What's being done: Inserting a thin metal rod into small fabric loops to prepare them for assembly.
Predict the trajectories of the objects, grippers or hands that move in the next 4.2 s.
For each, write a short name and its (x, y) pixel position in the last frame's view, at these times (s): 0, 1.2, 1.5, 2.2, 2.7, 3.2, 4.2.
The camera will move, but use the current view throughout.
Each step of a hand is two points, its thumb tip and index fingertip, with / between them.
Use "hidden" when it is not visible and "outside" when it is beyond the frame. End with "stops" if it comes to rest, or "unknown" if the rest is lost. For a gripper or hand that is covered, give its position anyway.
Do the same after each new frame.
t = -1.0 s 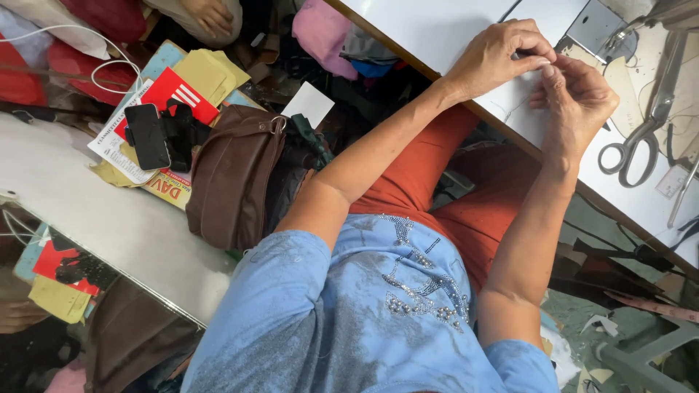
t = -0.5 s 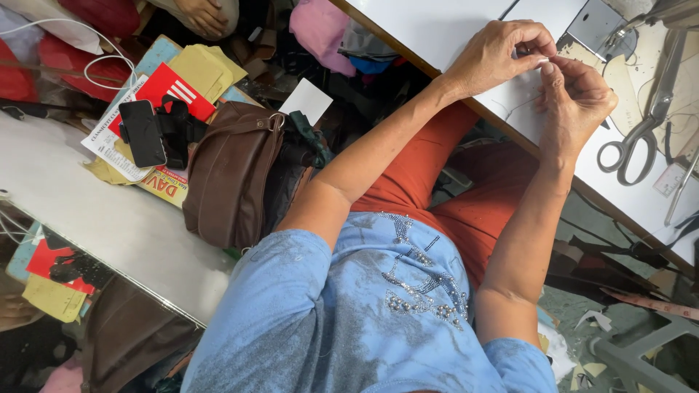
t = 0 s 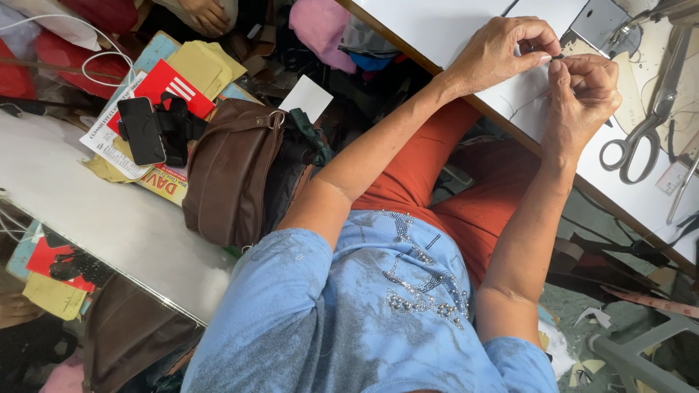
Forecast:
small black fabric loop with trailing thread: (557, 57) hidden hidden (558, 57) (565, 64) (575, 66) hidden
right hand: (558, 58)/(559, 68) (565, 59)/(569, 68) (572, 64)/(555, 80) (560, 58)/(562, 64) (580, 63)/(581, 71) (594, 64)/(591, 70) (568, 66)/(568, 78)

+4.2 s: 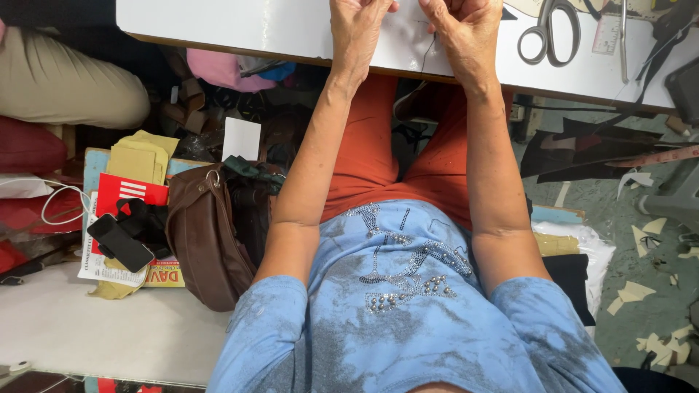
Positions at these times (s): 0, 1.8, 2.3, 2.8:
right hand: outside/(433, 3) outside/(435, 23) outside/(435, 23) outside/(439, 12)

